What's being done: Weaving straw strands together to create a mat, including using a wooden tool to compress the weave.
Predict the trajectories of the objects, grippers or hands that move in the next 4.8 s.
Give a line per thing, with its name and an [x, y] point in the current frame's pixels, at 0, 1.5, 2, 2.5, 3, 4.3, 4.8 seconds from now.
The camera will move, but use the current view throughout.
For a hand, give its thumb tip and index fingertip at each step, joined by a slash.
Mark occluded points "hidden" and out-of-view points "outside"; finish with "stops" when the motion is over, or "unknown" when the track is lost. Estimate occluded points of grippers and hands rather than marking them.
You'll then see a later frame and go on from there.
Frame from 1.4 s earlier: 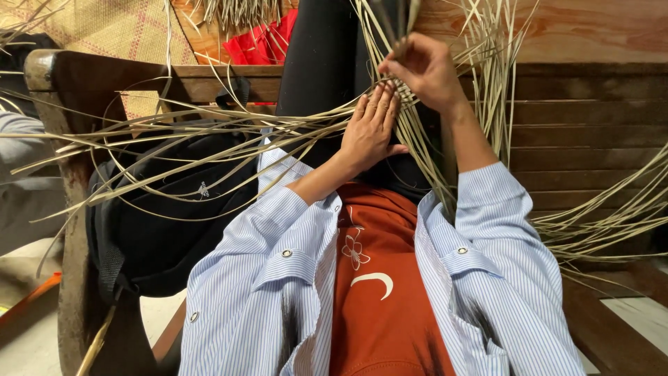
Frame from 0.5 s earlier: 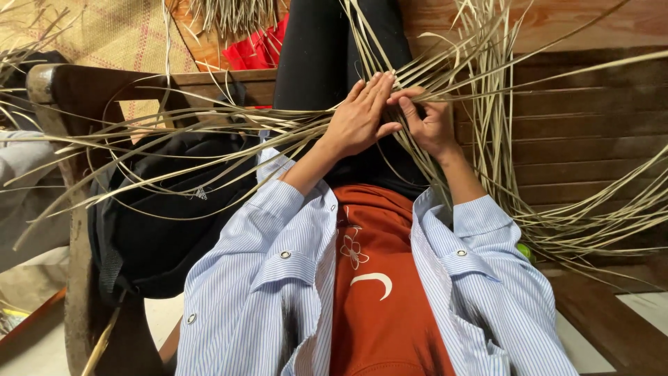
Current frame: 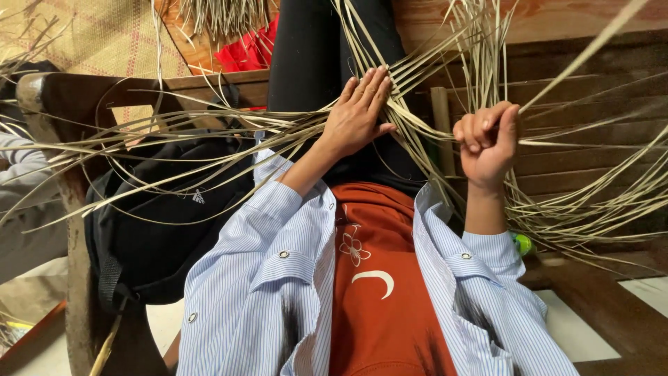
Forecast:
partly woven straw mat: [384, 89] [375, 86] [384, 88] [399, 92] stops
single straw strand: hidden hidden hidden [508, 89] [487, 135] [385, 74] [400, 121]
left hand: [399, 127]/[389, 77] [398, 141]/[393, 99] [403, 141]/[401, 98] [424, 146]/[420, 110] [477, 144]/[496, 122] [20, 37]/outside [302, 119]/[315, 130]
right hand: [514, 110]/[487, 129] [393, 74]/[371, 63] [469, 61]/[465, 53] [508, 112]/[511, 111] [494, 140]/[488, 140] [652, 122]/[642, 113] [491, 125]/[492, 122]

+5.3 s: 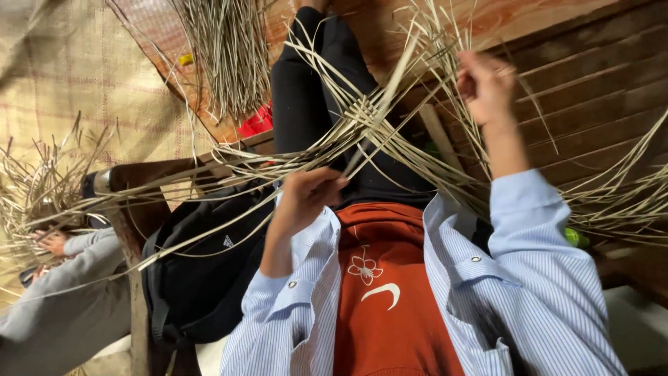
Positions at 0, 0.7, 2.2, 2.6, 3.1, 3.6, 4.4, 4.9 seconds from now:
flat wooden stick tool: [439, 137] [435, 131] [348, 96] [358, 92] [272, 93] [340, 94] [338, 91] [328, 100]
single straw strand: [365, 155] [386, 217] [379, 104] [383, 98] [381, 87] [402, 79] [349, 109] [385, 83]
left hand: [343, 182]/[344, 185] [387, 169]/[395, 170] [363, 115]/[366, 102] [368, 111]/[365, 87] [275, 109]/[307, 83] [348, 123]/[345, 102] [346, 111]/[357, 88] [330, 121]/[358, 100]
right hand: [464, 53]/[464, 60] [432, 142]/[446, 135] [383, 105]/[379, 98] [383, 107]/[384, 109] [491, 59]/[490, 64] [453, 70]/[446, 53] [389, 86]/[390, 87] [413, 54]/[412, 58]

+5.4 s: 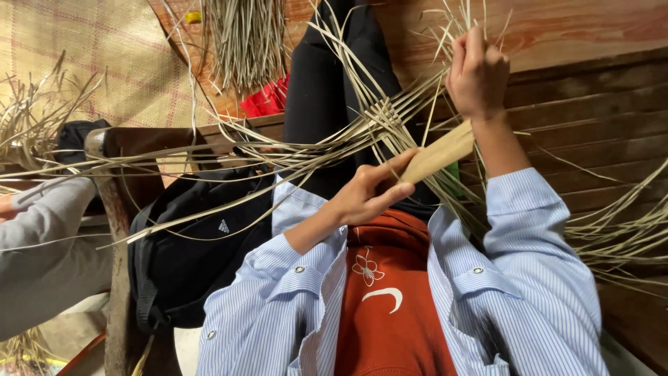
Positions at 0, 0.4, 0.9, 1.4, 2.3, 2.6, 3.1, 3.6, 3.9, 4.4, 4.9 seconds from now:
flat wooden stick tool: [424, 164] [379, 106] [378, 110] [364, 102] [417, 83] [151, 32] [406, 112] [264, 92] [385, 64] [227, 84] [395, 77]
single straw strand: [432, 113] [385, 129] [381, 142] [398, 114] [424, 107] [536, 81] [410, 138] [356, 54] [357, 85] [412, 79] [413, 97]
left hand: [407, 183]/[416, 145] [374, 139]/[364, 99] [374, 143]/[370, 106] [367, 152]/[364, 94] [408, 113]/[385, 94] [205, 57]/[200, 66] [400, 145]/[375, 122] [255, 77]/[247, 85] [386, 78]/[393, 92] [217, 94]/[244, 121] [408, 112]/[383, 101]
right hand: [461, 33]/[459, 45] [384, 132]/[375, 130] [375, 146]/[376, 152] [427, 103]/[422, 110] [457, 93]/[435, 95] [647, 89]/[657, 79] [423, 99]/[402, 99] [493, 52]/[492, 51] [403, 75]/[399, 75] [571, 63]/[572, 77] [433, 96]/[431, 88]

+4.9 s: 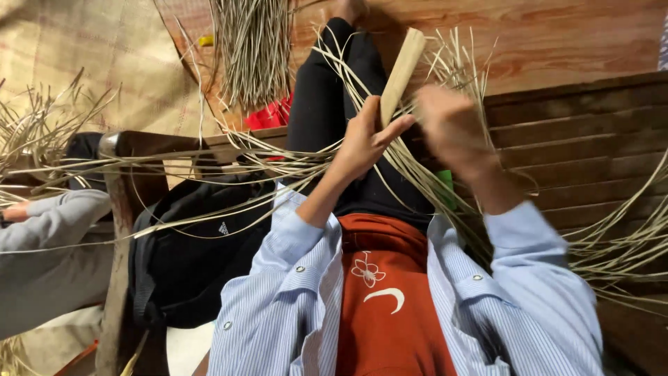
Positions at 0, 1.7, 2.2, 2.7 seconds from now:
flat wooden stick tool: [392, 94] [454, 177] [463, 178] hidden
single straw strand: [409, 113] [649, 69] [495, 100] [403, 48]
left hand: [405, 127]/[382, 117] [461, 169]/[459, 171] [489, 101]/[493, 100] [405, 89]/[420, 86]
right hand: [428, 113]/[426, 105] outside [504, 106]/[514, 107] [469, 102]/[469, 93]

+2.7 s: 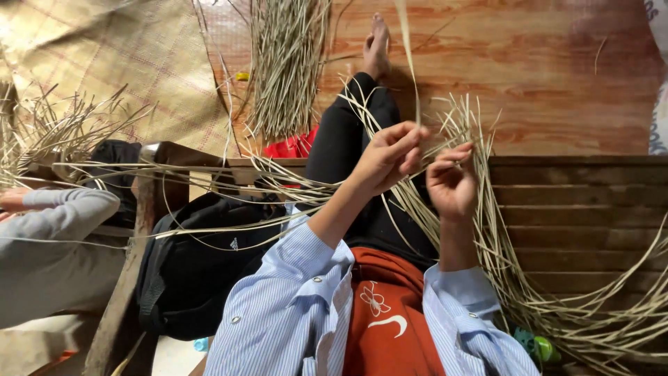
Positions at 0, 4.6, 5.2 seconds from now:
single straw strand: [416, 99] [398, 122] [372, 122]
left hand: [415, 132]/[428, 131] [368, 139]/[368, 131] [306, 118]/[308, 116]
right hand: [470, 152]/[470, 144] [519, 124]/[562, 114] [434, 140]/[437, 143]

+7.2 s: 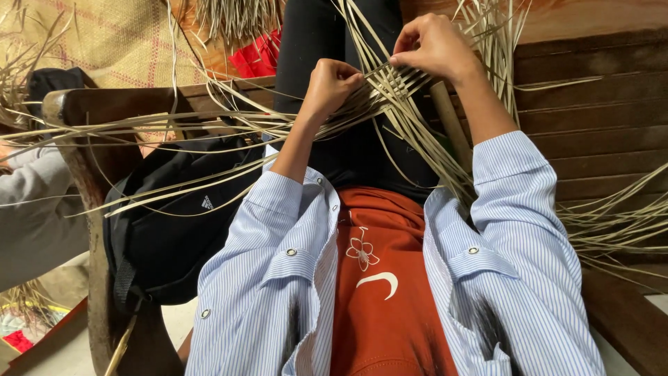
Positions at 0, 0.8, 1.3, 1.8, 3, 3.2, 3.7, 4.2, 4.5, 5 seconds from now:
partly woven straw mat: [387, 84] [384, 85] [386, 83] [387, 82] [378, 84] [374, 86] [370, 85] [374, 79] [383, 78] [388, 83]
left hand: [364, 77]/[363, 81] [369, 74]/[366, 84] [380, 67]/[362, 85] [382, 67]/[365, 85] [372, 71]/[362, 83] [371, 72]/[362, 82] [371, 71]/[359, 82] [368, 66]/[358, 78] [375, 65]/[360, 79] [376, 59]/[357, 75]
right hand: [388, 64]/[396, 56] [382, 72]/[376, 69] [378, 70]/[376, 66] [380, 66]/[377, 61] [447, 149]/[450, 151] [389, 120]/[400, 110] [441, 135]/[437, 127] [379, 47]/[411, 48] [395, 73]/[392, 45] [386, 71]/[388, 64]

